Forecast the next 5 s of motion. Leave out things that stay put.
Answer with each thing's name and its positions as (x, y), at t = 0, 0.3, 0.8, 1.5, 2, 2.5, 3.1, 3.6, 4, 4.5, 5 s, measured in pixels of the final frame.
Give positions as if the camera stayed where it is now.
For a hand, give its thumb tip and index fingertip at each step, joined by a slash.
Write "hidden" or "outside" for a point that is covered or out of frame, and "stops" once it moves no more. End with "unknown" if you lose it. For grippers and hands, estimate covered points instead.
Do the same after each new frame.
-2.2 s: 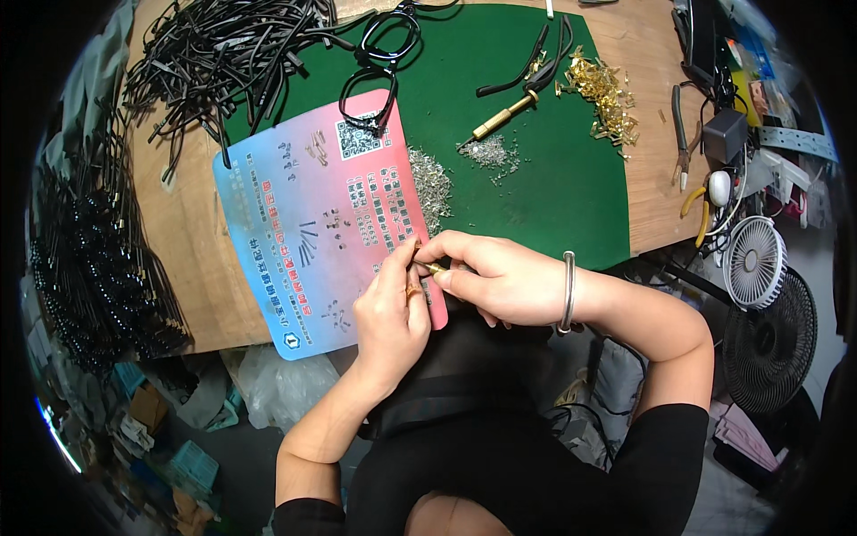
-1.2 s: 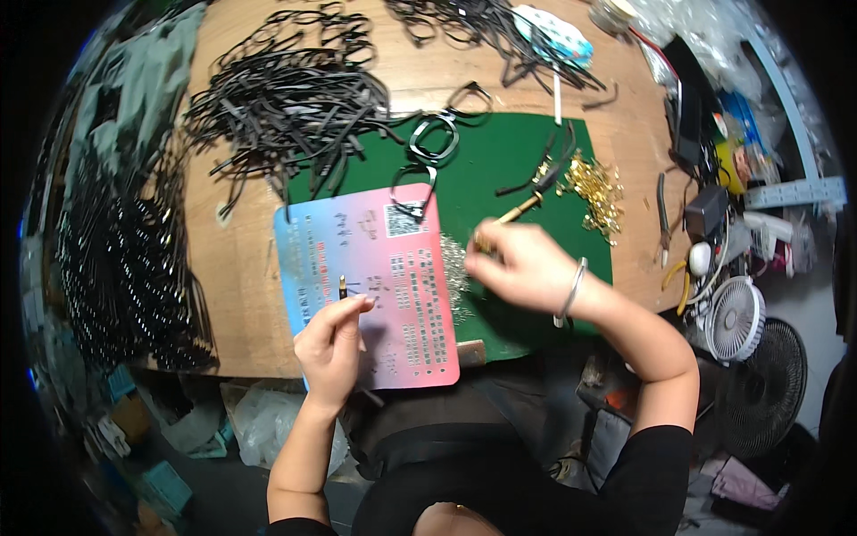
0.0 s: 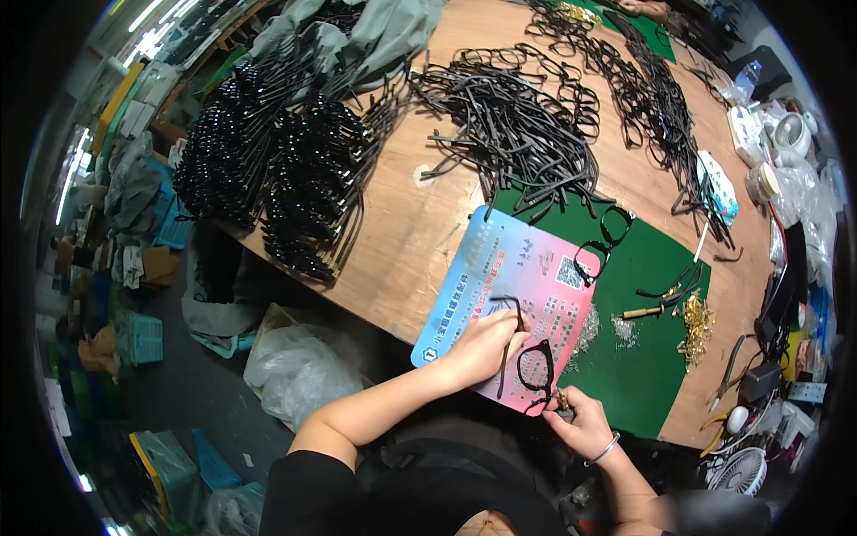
small brass screwdriver with blue cap: (564, 405) (561, 408) (552, 413) (596, 378) (602, 381) (602, 381) (578, 380) (563, 375) (559, 373) (600, 380) (602, 388)
black eyeglass frame front: (541, 385) (547, 400) (541, 388) (525, 396) (526, 399) (524, 405) (517, 407) (520, 404) (518, 406) (542, 352) (529, 345)
black eyeglass temple arm: (506, 301) (510, 327) (476, 317) (489, 365) (490, 362) (498, 352) (507, 320) (513, 324) (511, 321) (501, 284) (514, 268)
black eyeglass temple arm: (503, 367) (537, 383) (534, 374) (543, 388) (545, 388) (544, 388) (539, 389) (543, 390) (543, 390) (563, 356) (505, 342)
left hand: (525, 332)/(522, 325) (545, 341)/(548, 335) (533, 333)/(533, 330) (538, 350)/(547, 345) (539, 352)/(547, 351) (546, 354)/(553, 353) (546, 355)/(551, 350) (547, 351)/(551, 348) (546, 348)/(550, 346) (556, 304)/(563, 294) (490, 320)/(506, 304)
right hand: (547, 412)/(553, 409) (547, 414)/(552, 409) (539, 424)/(543, 409) (584, 396)/(602, 364) (590, 394)/(592, 361) (590, 393)/(584, 363) (565, 394)/(558, 367) (562, 388)/(568, 362) (562, 385)/(564, 355) (582, 393)/(592, 363) (587, 396)/(592, 370)

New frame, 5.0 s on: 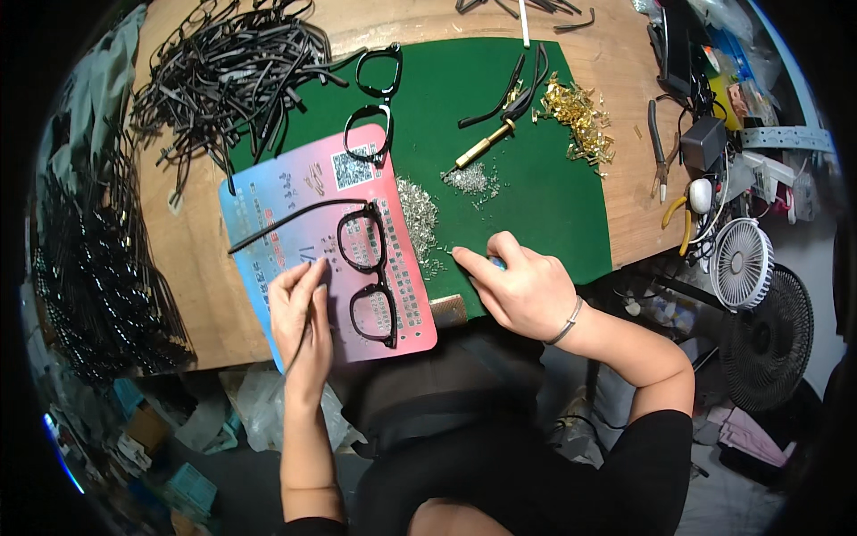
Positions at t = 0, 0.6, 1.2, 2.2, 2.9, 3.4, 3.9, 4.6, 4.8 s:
small brass screwdriver with blue cap: (495, 264) (490, 261) (492, 268) (440, 313) (440, 295) (458, 283) (457, 280) (583, 145) (574, 229)
black eyeglass frame front: (375, 275) (378, 268) (374, 264) (381, 264) (231, 348) (245, 346) stops
black eyeglass temple arm: (295, 214) (292, 210) (286, 201) (300, 201) (184, 291) (188, 284) stops
black eyeglass temple arm: (303, 328) (383, 418) (357, 398) (366, 391) (271, 255) (271, 265) stops
black eyeglass temple arm: hidden hidden hidden hidden hidden hidden (364, 220) (401, 355) (440, 318)
left hand: (314, 284)/(314, 257) (396, 356)/(402, 347) (398, 339)/(394, 335) (401, 333)/(393, 333) (282, 311)/(271, 300) (265, 118)/(263, 106) (332, 258)/(336, 238) (405, 324)/(410, 295) (440, 328)/(447, 300)
right hand: (485, 281)/(466, 253) (483, 281)/(453, 244) (476, 297)/(452, 271) (435, 333)/(415, 311) (449, 308)/(436, 280) (455, 299)/(447, 276) (453, 296)/(449, 273) (568, 150)/(576, 148) (536, 234)/(538, 226)

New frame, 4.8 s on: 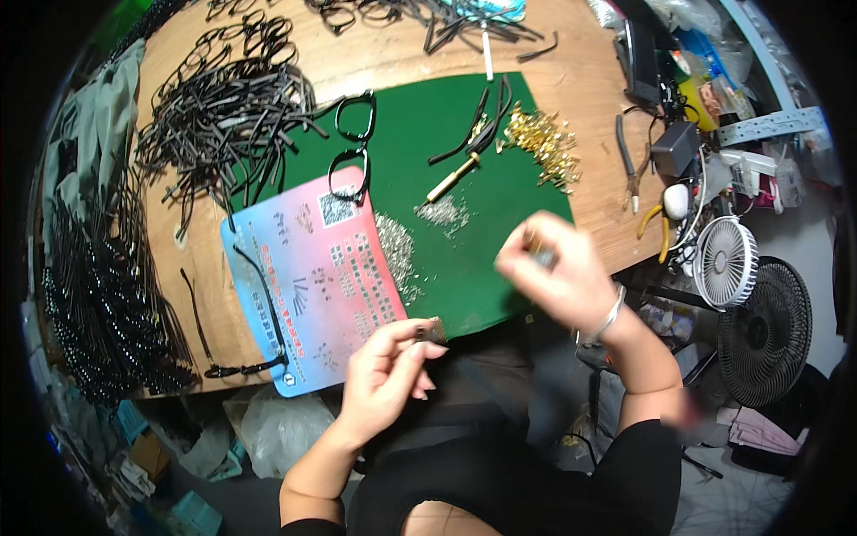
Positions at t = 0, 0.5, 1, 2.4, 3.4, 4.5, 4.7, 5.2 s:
small brass screwdriver with blue cap: (538, 248) (466, 314) (456, 300) (422, 324) (418, 317) (501, 246) (521, 152) (533, 208)
black eyeglass temple arm: (419, 338) (428, 340) (430, 350) (393, 321) (391, 320) hidden hidden hidden
black eyeglass temple arm: (467, 139) (467, 139) (467, 139) (467, 139) (467, 139) (427, 123) (426, 265) (376, 345)
left hand: (418, 347)/(425, 322) (428, 345)/(437, 321) (429, 353)/(443, 327) (397, 318)/(399, 299) (395, 316)/(396, 295) (430, 104)/(419, 116) (418, 238)/(417, 222) (389, 325)/(398, 300)
right hand: (502, 255)/(505, 248) (429, 321)/(430, 309) (430, 335)/(437, 309) (435, 339)/(416, 318) (415, 321)/(409, 316) (498, 256)/(492, 248) (507, 170)/(519, 172) (498, 229)/(508, 229)

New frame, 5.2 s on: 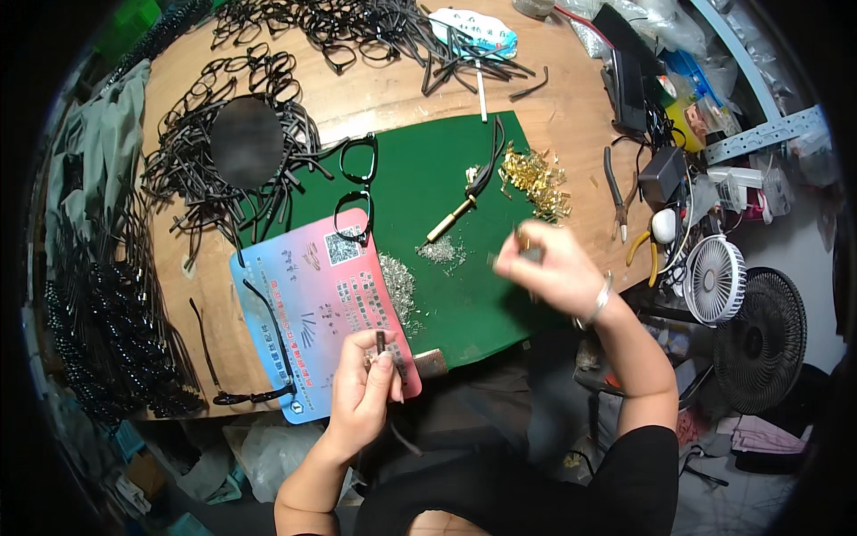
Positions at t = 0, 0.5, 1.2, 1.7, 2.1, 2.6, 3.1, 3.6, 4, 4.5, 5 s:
small brass screwdriver with blue cap: (528, 247) (460, 330) (461, 331) (491, 291) (477, 302) (459, 317) (438, 332) (417, 351) (408, 346) (401, 350) (424, 345)
black eyeglass temple arm: (382, 375) (412, 407) hidden hidden hidden hidden hidden hidden hidden hidden hidden
left hand: (395, 357)/(402, 334) (423, 373)/(435, 355) (420, 377)/(432, 352) (394, 352)/(400, 325) (385, 350)/(388, 329) (388, 353)/(390, 332) (390, 353)/(394, 332) (391, 351)/(391, 326) (389, 350)/(389, 324) (388, 351)/(387, 321) (403, 348)/(398, 314)
right hand: (495, 267)/(504, 266) (434, 350)/(436, 343) (447, 357)/(453, 314) (478, 308)/(465, 278) (476, 306)/(465, 274) (475, 305)/(464, 273) (448, 342)/(432, 320) (417, 355)/(403, 343) (410, 351)/(402, 347) (411, 361)/(406, 342) (434, 368)/(427, 336)

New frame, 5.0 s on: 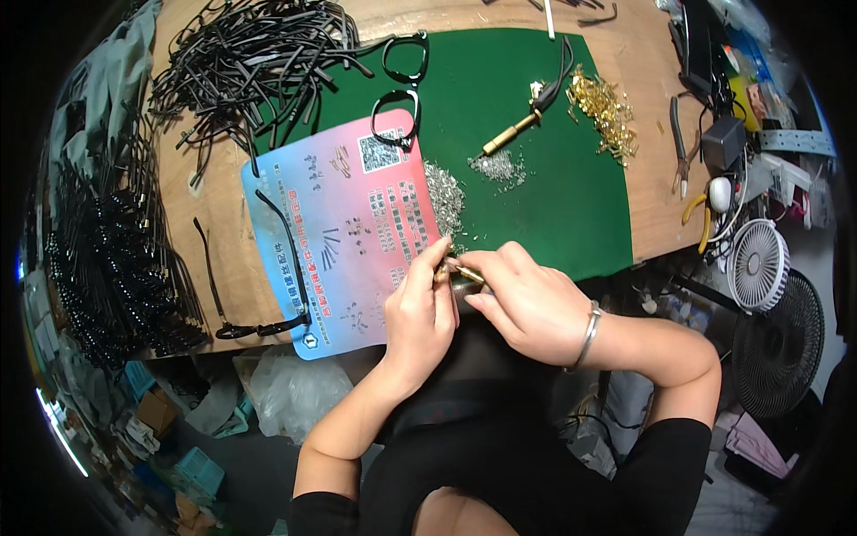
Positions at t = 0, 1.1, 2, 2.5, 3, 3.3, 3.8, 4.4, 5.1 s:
small brass screwdriver with blue cap: (469, 275) (452, 109) (502, 253) (531, 243) (515, 249) (507, 254) (479, 259) hidden hidden
black eyeglass frame front: (403, 87) (426, 102) (451, 319) (443, 322) (435, 326) (433, 327) (428, 334) (428, 328) (400, 262)
black eyeglass temple arm: hidden (352, 251) (341, 287) (358, 304) (377, 330) (372, 332) (346, 251) (355, 251) (319, 197)
black eyeglass temple arm: hidden hidden (407, 320) (411, 318) (413, 314) (410, 329) (395, 331) (406, 327) (333, 305)
left hand: (441, 276)/(439, 235) (398, 255)/(405, 261) (404, 255)/(401, 249) (405, 258)/(404, 251) (410, 268)/(412, 259) (410, 268)/(415, 257) (411, 258)/(414, 249) (410, 253)/(412, 249) (356, 254)/(362, 243)
right hand: (478, 303)/(472, 264) (452, 132)/(463, 126) (474, 290)/(472, 233) (515, 267)/(498, 234) (506, 271)/(483, 237) (503, 270)/(473, 240) (464, 287)/(436, 264) (463, 271)/(443, 251) (509, 264)/(492, 230)

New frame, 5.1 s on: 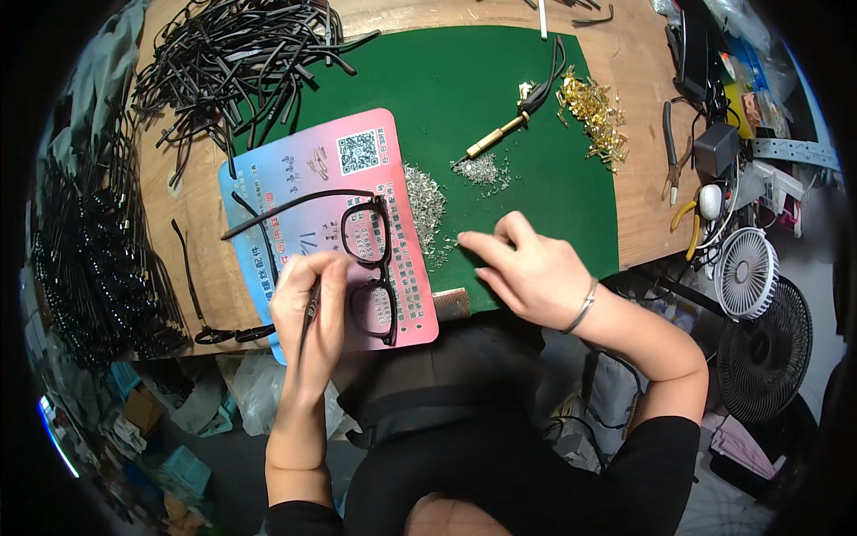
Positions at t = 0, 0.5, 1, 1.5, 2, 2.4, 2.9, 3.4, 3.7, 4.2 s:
small brass screwdriver with blue cap: hidden (497, 254) (493, 256) (489, 277) (462, 317) (460, 316) (452, 313) (431, 322) (507, 245) (566, 113)
black eyeglass frame front: (378, 271) (379, 272) (388, 259) (387, 258) (386, 258) (384, 259) (387, 258) (380, 255) (387, 289) (289, 418)
black eyeglass temple arm: (295, 204) (314, 225) (308, 196) (299, 185) (293, 189) (291, 188) (300, 190) (297, 150) (316, 161) (229, 383)
black eyeglass temple arm: (309, 315) (378, 421) (369, 409) (381, 403) (375, 398) (376, 397) (383, 396) (377, 352) (304, 237) (275, 286)
left hand: (333, 263)/(338, 251) (401, 358)/(405, 348) (407, 338)/(403, 336) (405, 336)/(405, 332) (401, 330)/(400, 327) (399, 329)/(400, 328) (404, 329)/(400, 330) (400, 330)/(395, 331) (429, 353)/(391, 284) (323, 391)/(300, 372)
right hand: (491, 273)/(473, 238) (487, 271)/(464, 241) (480, 281)/(453, 252) (472, 299)/(450, 276) (452, 341)/(426, 325) (452, 340)/(427, 325) (440, 333)/(432, 310) (451, 336)/(441, 303) (506, 256)/(511, 234) (555, 117)/(563, 117)

